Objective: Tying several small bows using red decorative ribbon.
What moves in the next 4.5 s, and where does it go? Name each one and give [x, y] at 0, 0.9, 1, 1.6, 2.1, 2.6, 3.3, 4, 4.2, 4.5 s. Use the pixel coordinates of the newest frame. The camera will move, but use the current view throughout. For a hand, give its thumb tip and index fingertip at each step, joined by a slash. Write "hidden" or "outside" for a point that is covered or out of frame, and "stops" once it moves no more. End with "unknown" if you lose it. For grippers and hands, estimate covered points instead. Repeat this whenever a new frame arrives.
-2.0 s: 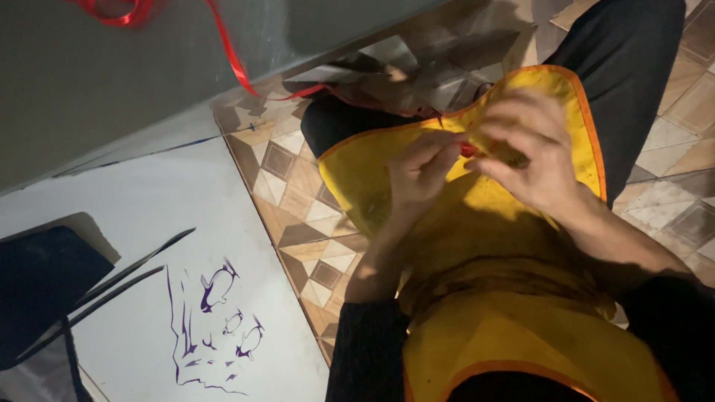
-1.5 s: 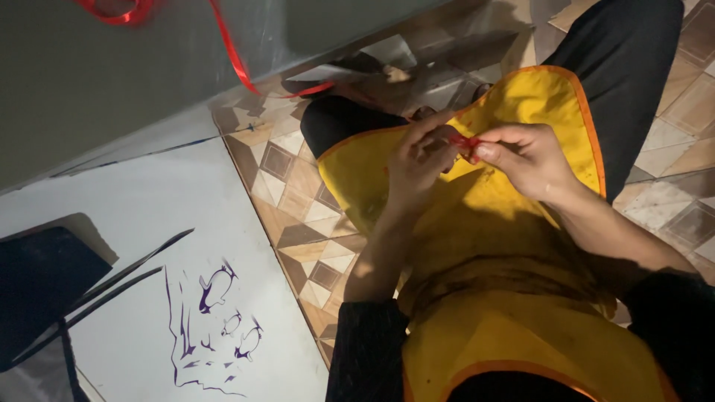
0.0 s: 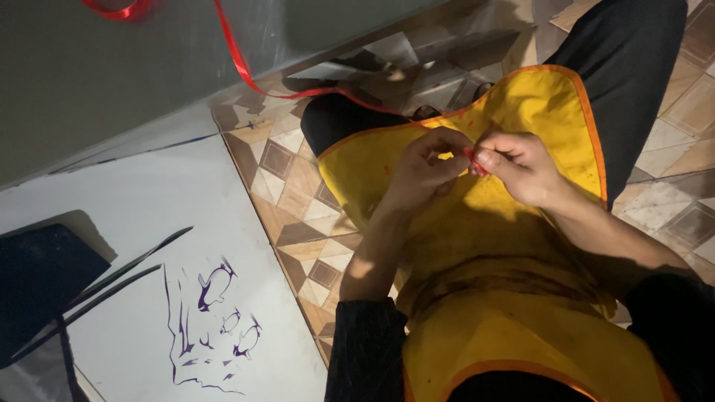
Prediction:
small red ribbon bow: [474, 160] [468, 154] [471, 155] [459, 154] [465, 159] [467, 162] [462, 164] [455, 162] [493, 162] [499, 136]
left hand: [462, 158]/[465, 147] [438, 153]/[449, 151] [436, 157]/[445, 154] [449, 162]/[455, 159] [448, 165]/[452, 159] [448, 165]/[455, 160] [445, 162]/[449, 166] [460, 170]/[455, 165] [476, 175]/[459, 141] [522, 174]/[495, 112]
right hand: [480, 155]/[477, 164] [475, 165]/[475, 164] [478, 163]/[480, 160] [480, 156]/[479, 152] [481, 159]/[480, 150] [478, 169]/[474, 160] [486, 172]/[488, 156] [479, 188]/[479, 151] [483, 168]/[486, 161] [493, 147]/[492, 132]

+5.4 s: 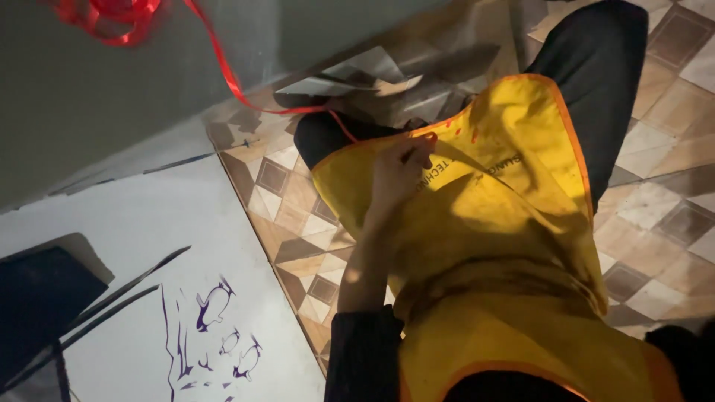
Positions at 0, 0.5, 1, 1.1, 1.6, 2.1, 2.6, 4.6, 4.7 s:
long red ribbon: [232, 84] [246, 79] [227, 82] [235, 87] [236, 87] [235, 87] [242, 85] [248, 70] [244, 71]
small red ribbon bow: hidden hidden hidden hidden hidden outside [396, 4] hidden hidden
blue-handled scissors: hidden hidden hidden hidden [509, 101] [505, 111] [522, 127] hidden hidden
left hand: [429, 144]/[432, 148] [435, 154]/[442, 153] outside outside [392, 38]/[395, 47] [406, 64]/outside [432, 72]/[441, 74] [424, 130]/[445, 52] [420, 128]/[443, 54]

